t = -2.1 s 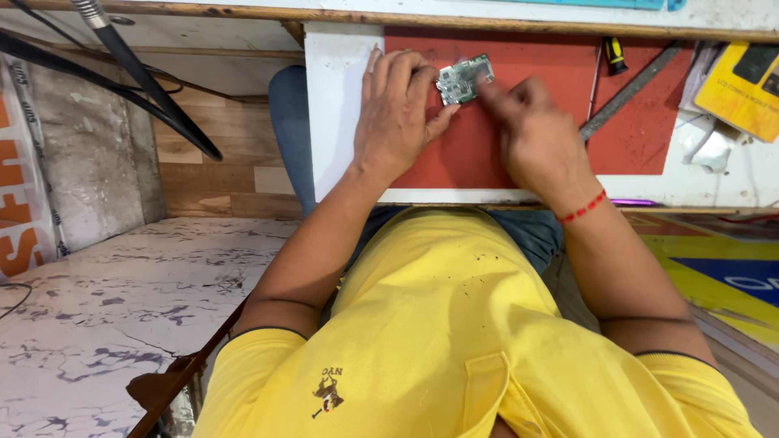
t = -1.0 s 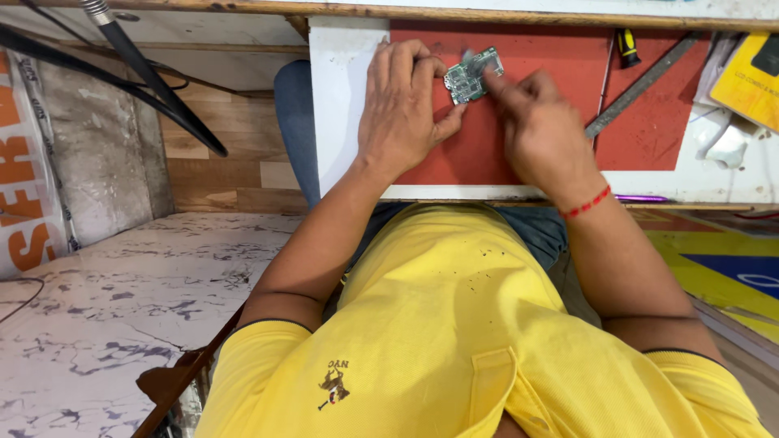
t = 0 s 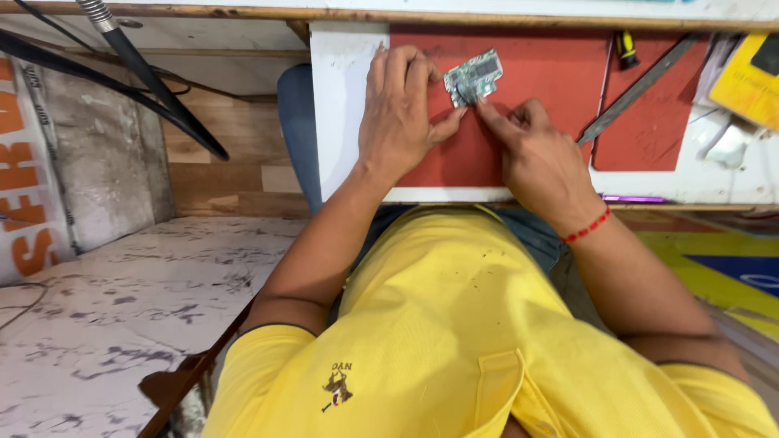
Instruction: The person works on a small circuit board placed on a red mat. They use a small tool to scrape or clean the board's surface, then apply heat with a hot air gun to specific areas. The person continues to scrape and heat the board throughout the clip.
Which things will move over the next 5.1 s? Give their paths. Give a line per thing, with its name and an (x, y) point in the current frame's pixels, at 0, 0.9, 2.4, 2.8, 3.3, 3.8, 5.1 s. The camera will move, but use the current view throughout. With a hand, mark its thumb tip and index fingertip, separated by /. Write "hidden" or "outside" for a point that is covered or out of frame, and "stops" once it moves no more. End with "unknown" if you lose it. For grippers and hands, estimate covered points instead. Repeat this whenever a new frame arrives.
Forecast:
teal and purple toothbrush: (470, 90) (497, 59) (492, 71) (472, 91) (465, 99) (463, 95) (459, 68)
right hand: (507, 133)/(474, 97) (528, 117)/(496, 87) (524, 120)/(499, 87) (527, 125)/(496, 91) (513, 133)/(485, 101) (505, 129)/(478, 93) (498, 123)/(469, 84)

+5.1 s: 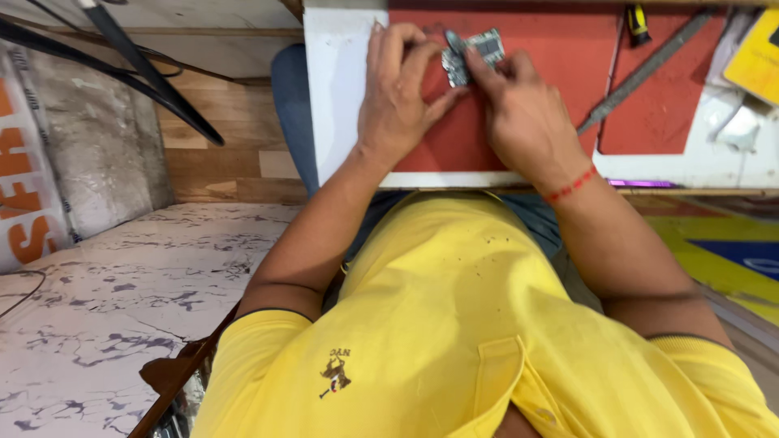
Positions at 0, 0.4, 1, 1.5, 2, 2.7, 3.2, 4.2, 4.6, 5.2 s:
small green circuit board: (473, 56) (475, 58) (474, 61) (469, 64) stops
teal and purple toothbrush: (458, 45) (459, 64) (489, 51) (488, 41) (486, 68) (488, 55) (488, 45) (474, 59) (456, 67) (470, 60)
right hand: (499, 104)/(469, 62) (502, 109)/(469, 67) (521, 94)/(498, 57) (521, 94)/(496, 57) (520, 114)/(491, 71) (513, 114)/(490, 76) (516, 103)/(491, 68) (503, 98)/(482, 59) (498, 106)/(471, 70) (504, 99)/(481, 61)

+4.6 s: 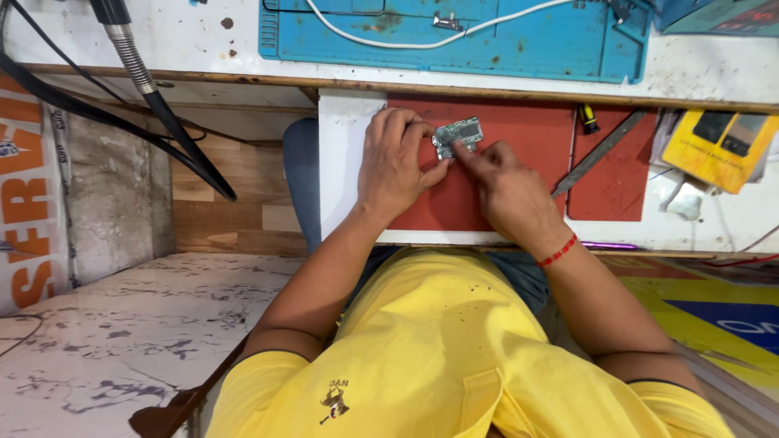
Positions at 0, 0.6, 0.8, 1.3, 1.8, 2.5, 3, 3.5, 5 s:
teal and purple toothbrush: (448, 139) (460, 134) (445, 146) (446, 147) (446, 149) (458, 154) (455, 148) (450, 150) (546, 123)
black hot air gun with hose: (112, 15) (112, 15) (112, 15) (112, 15) (112, 15) hidden hidden hidden (182, 35)
left hand: (444, 162)/(428, 131) (444, 164)/(428, 134) (444, 164)/(429, 134) (445, 163)/(429, 130) (446, 163)/(432, 133) (454, 166)/(438, 130) (452, 166)/(437, 131) (451, 166)/(436, 131) (216, 7)/(202, 5)
right hand: (485, 172)/(461, 142) (490, 167)/(469, 135) (491, 179)/(462, 147) (487, 175)/(464, 147) (492, 178)/(466, 149) (504, 189)/(471, 153) (501, 178)/(474, 149) (494, 172)/(471, 147) (526, 166)/(547, 133)

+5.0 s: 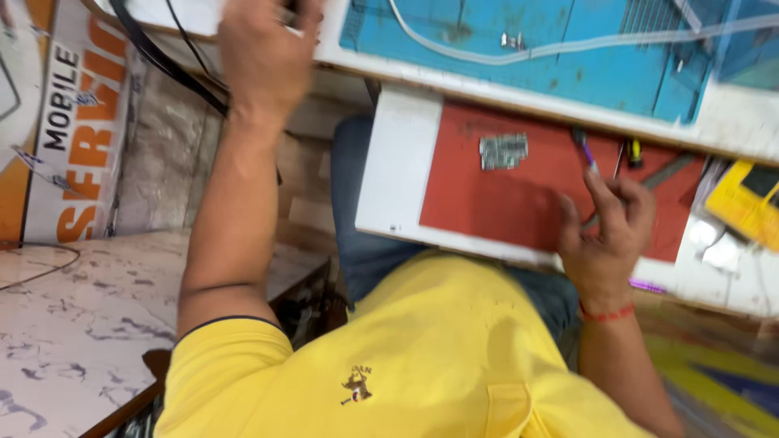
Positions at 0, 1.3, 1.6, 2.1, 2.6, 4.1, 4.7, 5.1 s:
teal and purple toothbrush: (590, 158) (600, 195) stops
black hot air gun with hose: (290, 12) (405, 173) (410, 166) (413, 168) (419, 175) (422, 180) (415, 166) (418, 173)
left hand: outside (446, 167)/(453, 153) (459, 157)/(460, 141) (460, 160)/(459, 142) (466, 173)/(465, 156) (470, 181)/(468, 164) (463, 156)/(458, 140) (468, 168)/(463, 153)
right hand: (564, 196)/(592, 166) (530, 181)/(539, 160) (524, 189)/(527, 164) (518, 186)/(528, 147) (521, 186)/(522, 156) (523, 176)/(524, 154) stops

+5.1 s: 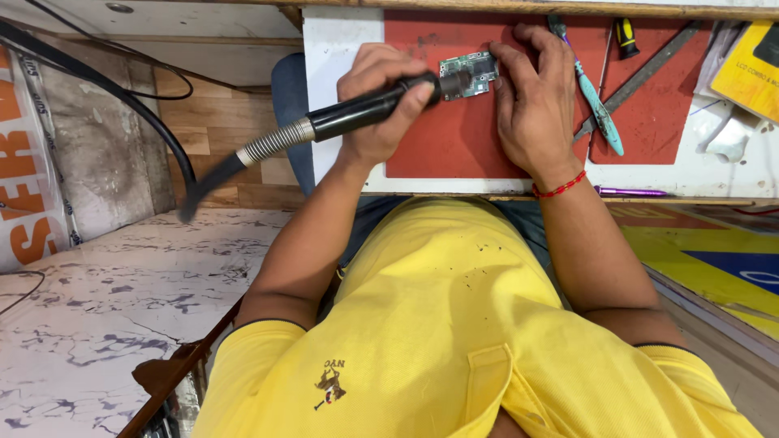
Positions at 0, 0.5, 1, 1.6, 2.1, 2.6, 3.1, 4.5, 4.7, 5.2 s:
left hand: (428, 89)/(420, 70) (422, 79)/(414, 57) (421, 78)/(413, 55) (445, 96)/(430, 62) (433, 105)/(427, 83) (440, 104)/(432, 80) (436, 94)/(423, 64) (436, 92)/(424, 64) (441, 102)/(431, 76) (438, 90)/(425, 63)

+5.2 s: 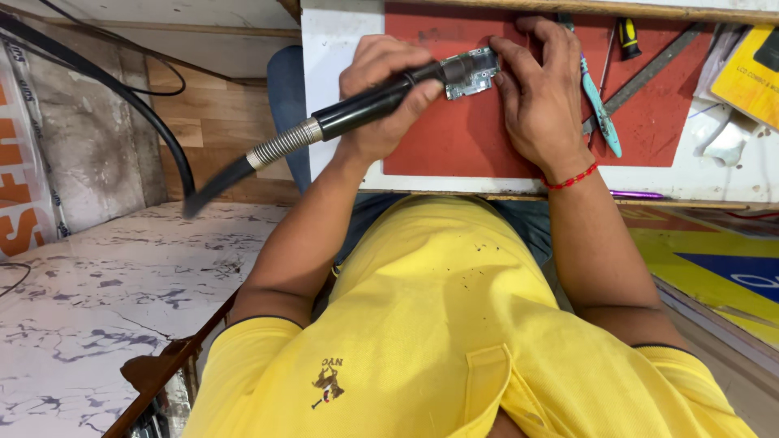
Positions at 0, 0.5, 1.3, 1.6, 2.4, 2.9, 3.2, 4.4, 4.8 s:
black hot air gun with hose: (377, 102) (371, 104) (378, 114) (376, 111) (369, 100) (370, 101) (370, 107) (380, 118) (377, 114)
left hand: (439, 86)/(426, 58) (433, 86)/(422, 60) (439, 111)/(432, 86) (437, 105)/(430, 80) (430, 79)/(418, 54) (433, 89)/(421, 64) (430, 87)/(419, 65) (441, 110)/(430, 80) (441, 109)/(427, 76)
right hand: (502, 80)/(497, 46) (501, 82)/(497, 49) (501, 82)/(498, 48) (502, 82)/(499, 47) (504, 80)/(501, 45) (505, 79)/(502, 46) (511, 75)/(512, 41) (505, 82)/(504, 49) (499, 87)/(498, 53)

